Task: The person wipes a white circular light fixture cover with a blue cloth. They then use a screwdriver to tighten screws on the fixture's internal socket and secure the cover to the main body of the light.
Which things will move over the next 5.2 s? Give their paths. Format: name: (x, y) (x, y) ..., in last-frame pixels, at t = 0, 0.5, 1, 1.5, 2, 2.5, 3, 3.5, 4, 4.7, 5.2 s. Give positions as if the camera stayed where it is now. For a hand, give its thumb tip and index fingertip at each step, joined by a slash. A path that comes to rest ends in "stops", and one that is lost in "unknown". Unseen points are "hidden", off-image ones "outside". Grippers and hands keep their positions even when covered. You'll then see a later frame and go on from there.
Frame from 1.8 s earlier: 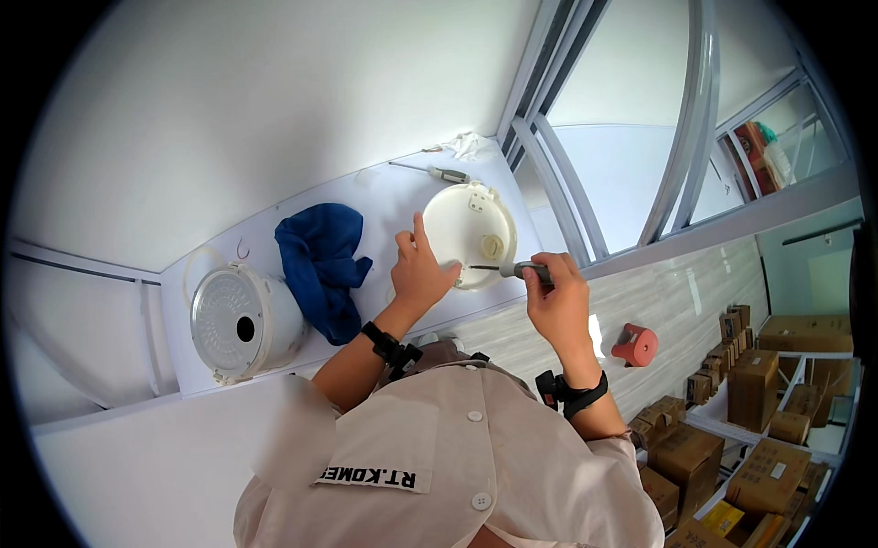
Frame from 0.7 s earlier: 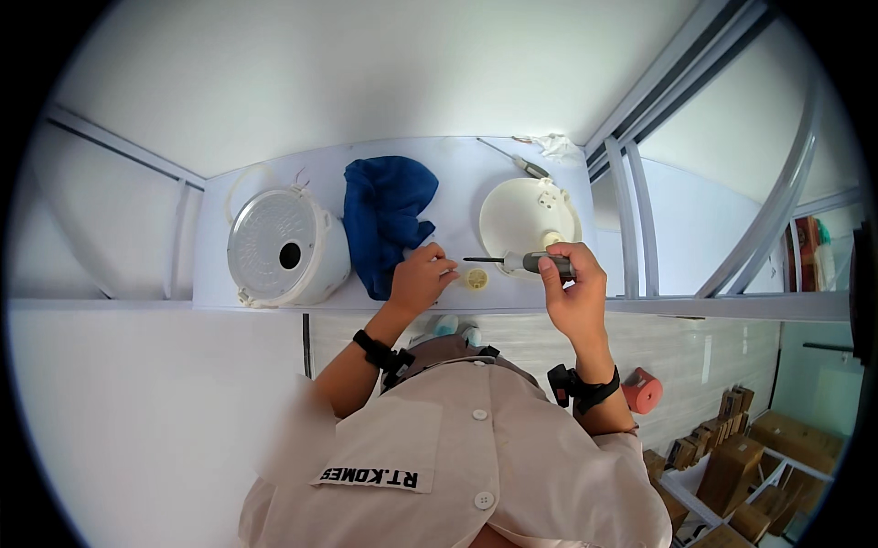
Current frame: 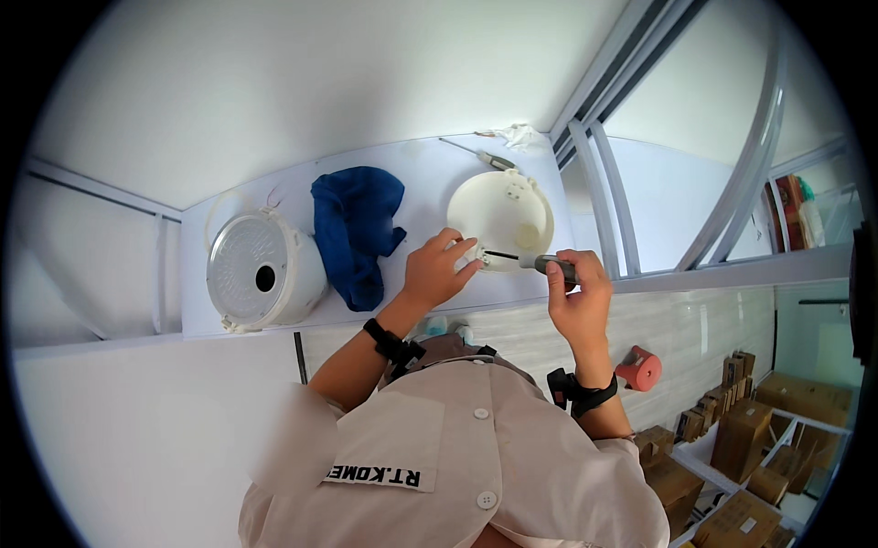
left hand: (477, 267)/(471, 246) (493, 282)/(484, 249) (492, 280)/(484, 248) (493, 282)/(484, 251) (491, 284)/(484, 254) (490, 285)/(482, 256) (489, 288)/(478, 257) (478, 264)/(477, 256) (474, 258)/(478, 254) stops
right hand: (550, 264)/(557, 256) (553, 271)/(560, 264) (540, 268)/(549, 257) (539, 270)/(550, 259) (521, 284)/(526, 271) (529, 281)/(530, 252) (526, 277)/(540, 255) (525, 278)/(538, 241) (526, 262)/(544, 234) (532, 264)/(545, 237) (529, 262)/(538, 235)

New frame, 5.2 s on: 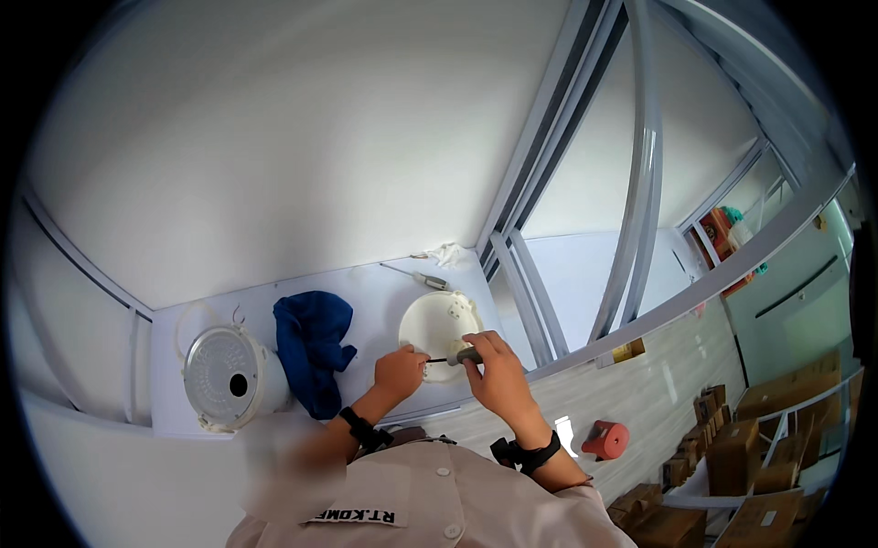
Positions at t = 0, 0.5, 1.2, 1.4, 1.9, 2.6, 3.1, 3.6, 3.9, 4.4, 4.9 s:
left hand: (422, 363)/(426, 361) (425, 363)/(423, 360) (395, 363)/(393, 353) (382, 374)/(382, 363) (380, 385)/(378, 369) (434, 376)/(412, 351) (442, 381)/(414, 363) stops
right hand: (463, 363)/(467, 338) (467, 355)/(471, 340) (481, 350)/(487, 338) (473, 354)/(479, 341) (471, 357)/(477, 344) (463, 367)/(469, 355) (465, 366)/(472, 355) (467, 365)/(473, 356) (466, 366)/(472, 356) (460, 369)/(467, 354) (456, 379)/(454, 366)

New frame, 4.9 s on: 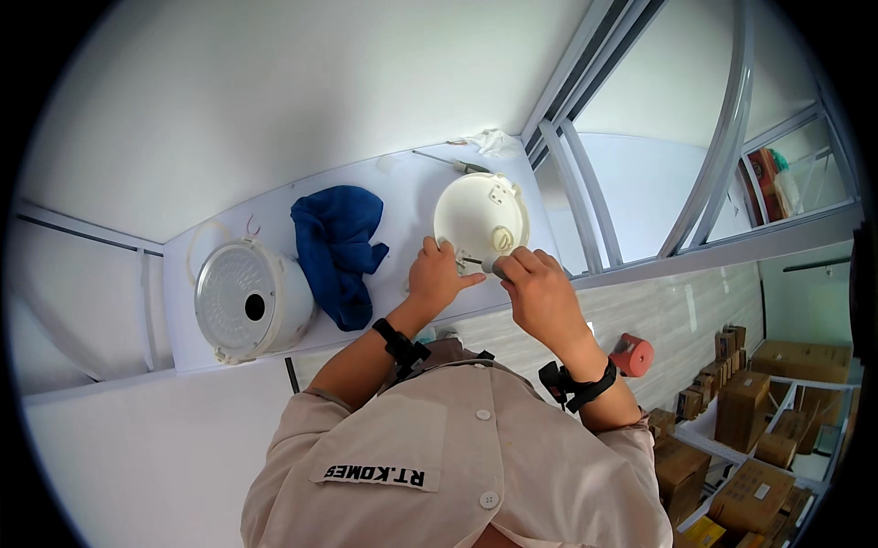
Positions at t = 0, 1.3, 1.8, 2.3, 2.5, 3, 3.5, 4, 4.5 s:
grey-handled screwdriver with dark shaft: (491, 264) (486, 263) (485, 261) (490, 260) (483, 265) (481, 267) (488, 260) (503, 253) (497, 245)
left hand: (482, 282)/(445, 258) (478, 280)/(441, 258) (473, 284)/(442, 258) (473, 283)/(442, 259) (471, 283)/(439, 259) (462, 270)/(440, 256) (451, 259)/(449, 247) (448, 252)/(442, 245) (418, 281)/(413, 279)
right hand: (505, 284)/(503, 269) (497, 274)/(498, 252) (497, 271)/(496, 252) (513, 276)/(509, 249) (492, 276)/(492, 253) (489, 280)/(491, 256) (507, 272)/(507, 253) (521, 262)/(525, 245) (518, 251)/(524, 236)

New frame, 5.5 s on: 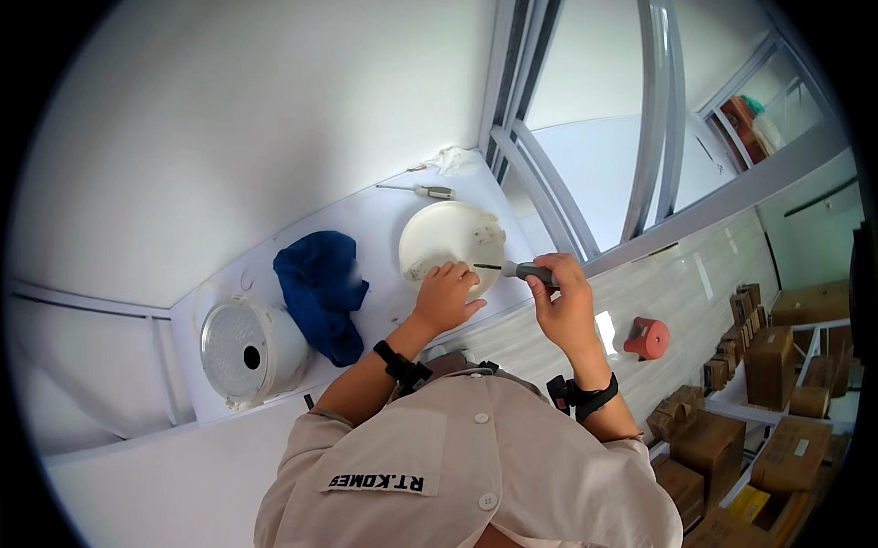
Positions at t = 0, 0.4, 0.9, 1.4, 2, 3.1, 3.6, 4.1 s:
grey-handled screwdriver with dark shaft: (514, 270) (517, 268) (496, 269) (511, 269) (485, 282) (486, 285) (492, 285) (484, 283)
left hand: (479, 303)/(474, 286) (471, 306)/(472, 294) (471, 308)/(456, 280) (477, 317)/(464, 276) (482, 312)/(455, 267) stops
right hand: (531, 276)/(536, 262) (531, 276)/(536, 261) (511, 272)/(513, 256) (528, 274)/(531, 260) (498, 289)/(500, 275) (489, 284)/(514, 284) (504, 280)/(523, 278) (492, 287)/(507, 276)

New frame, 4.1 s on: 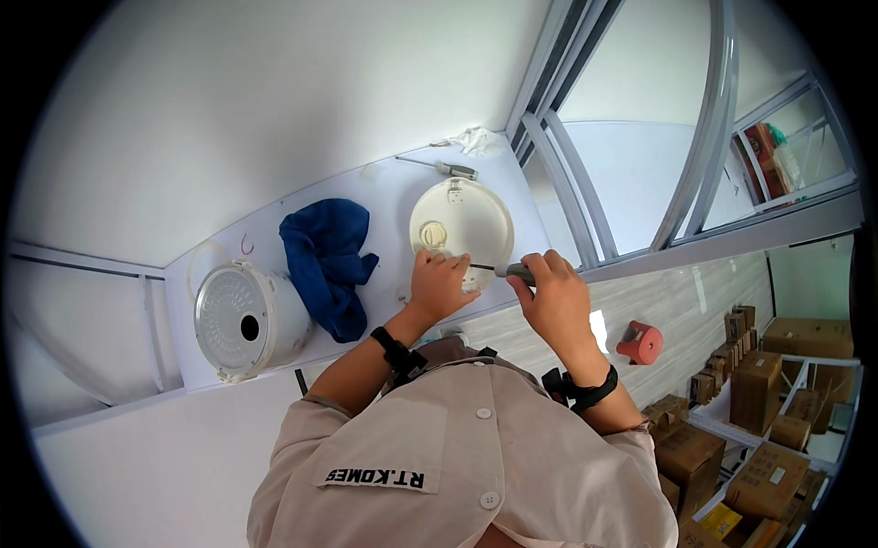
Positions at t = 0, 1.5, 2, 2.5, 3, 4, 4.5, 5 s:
left hand: (476, 295)/(466, 257) (475, 298)/(467, 260) (470, 298)/(467, 257) (466, 276)/(468, 265) (470, 274)/(468, 272) stops
right hand: (511, 276)/(527, 267) (491, 280)/(499, 256) (503, 280)/(515, 267) (515, 287)/(519, 258) (515, 288)/(520, 264) (515, 286)/(499, 271) (505, 276)/(512, 249) (510, 276)/(507, 250)

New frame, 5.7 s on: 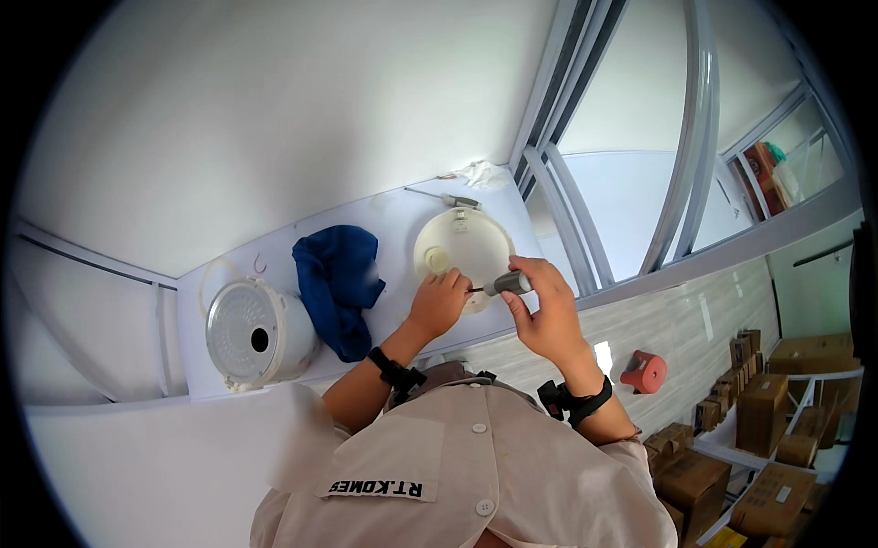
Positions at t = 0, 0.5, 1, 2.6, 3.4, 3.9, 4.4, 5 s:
grey-handled screwdriver with dark shaft: (499, 285) (492, 280) (451, 287) (494, 285) (489, 293) stops
left hand: (470, 295)/(465, 291) (416, 311)/(414, 307) (410, 322)/(408, 317) (478, 325)/(464, 292) (480, 330)/(466, 296) stops
right hand: (509, 293)/(511, 260) (502, 283)/(512, 249) (463, 288)/(461, 254) (497, 289)/(511, 269) (497, 311)/(493, 297) (495, 303)/(505, 290) (492, 309)/(501, 282) (498, 310)/(508, 290)

